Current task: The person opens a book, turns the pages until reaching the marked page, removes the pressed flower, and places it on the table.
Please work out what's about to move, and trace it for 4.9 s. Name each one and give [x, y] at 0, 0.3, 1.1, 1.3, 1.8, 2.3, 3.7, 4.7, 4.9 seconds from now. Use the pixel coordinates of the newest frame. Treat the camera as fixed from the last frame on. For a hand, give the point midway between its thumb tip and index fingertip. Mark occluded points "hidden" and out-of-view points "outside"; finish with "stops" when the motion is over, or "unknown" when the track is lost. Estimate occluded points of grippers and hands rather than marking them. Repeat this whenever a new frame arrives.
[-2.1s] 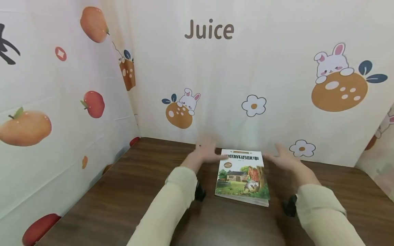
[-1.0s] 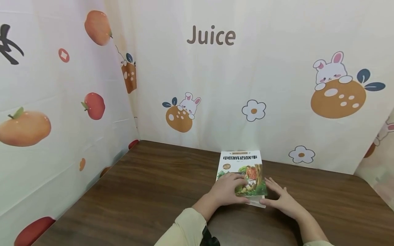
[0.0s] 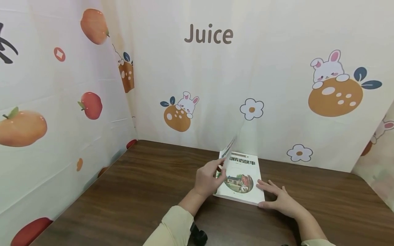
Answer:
illustrated paperback book: [238, 177] [236, 176] [222, 174] stops
left hand: [225, 166] [211, 161] [183, 159] [181, 161] [181, 170] [183, 175] [253, 194] [249, 171] [243, 165]

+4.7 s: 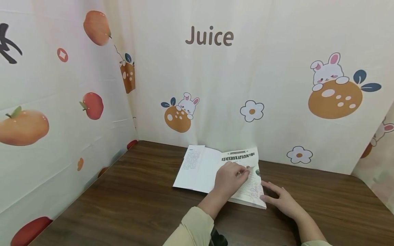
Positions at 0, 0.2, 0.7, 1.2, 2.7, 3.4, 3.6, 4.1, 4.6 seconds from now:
left hand: [249, 172] [243, 165] [224, 156] [201, 160] [176, 183] unknown

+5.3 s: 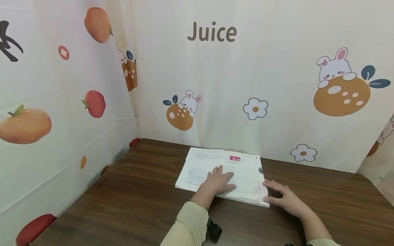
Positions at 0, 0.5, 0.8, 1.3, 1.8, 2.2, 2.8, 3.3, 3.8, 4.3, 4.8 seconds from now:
left hand: [235, 182] [242, 181] [255, 195] [257, 198] [258, 189] [255, 180] [245, 165] [237, 158] [220, 155] [201, 158] [187, 164]

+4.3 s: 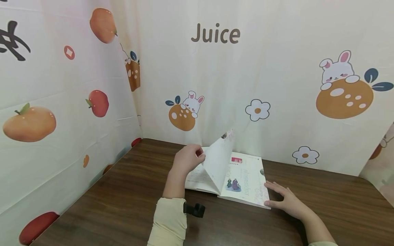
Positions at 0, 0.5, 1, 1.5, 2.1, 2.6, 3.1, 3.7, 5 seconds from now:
left hand: [203, 158] [189, 164] [180, 177] [179, 183] [208, 168] [227, 179] [234, 183] [235, 189] [256, 198]

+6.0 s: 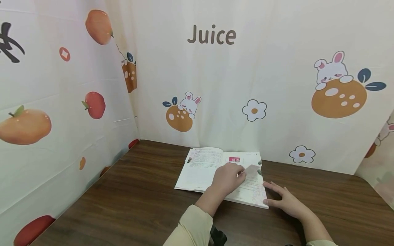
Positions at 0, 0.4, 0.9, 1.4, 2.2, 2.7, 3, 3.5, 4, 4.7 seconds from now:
left hand: [245, 175] [235, 165] [220, 156] [198, 161] [181, 179] [178, 185] [179, 186] [214, 171] [226, 180] [234, 187]

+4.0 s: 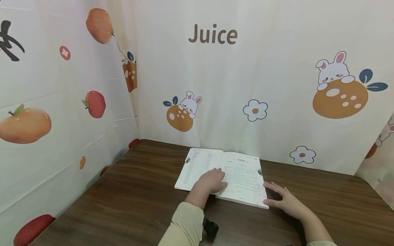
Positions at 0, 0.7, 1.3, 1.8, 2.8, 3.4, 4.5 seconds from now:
left hand: [226, 180] [235, 187] [233, 190] [240, 193] [245, 193] [238, 173] [198, 162]

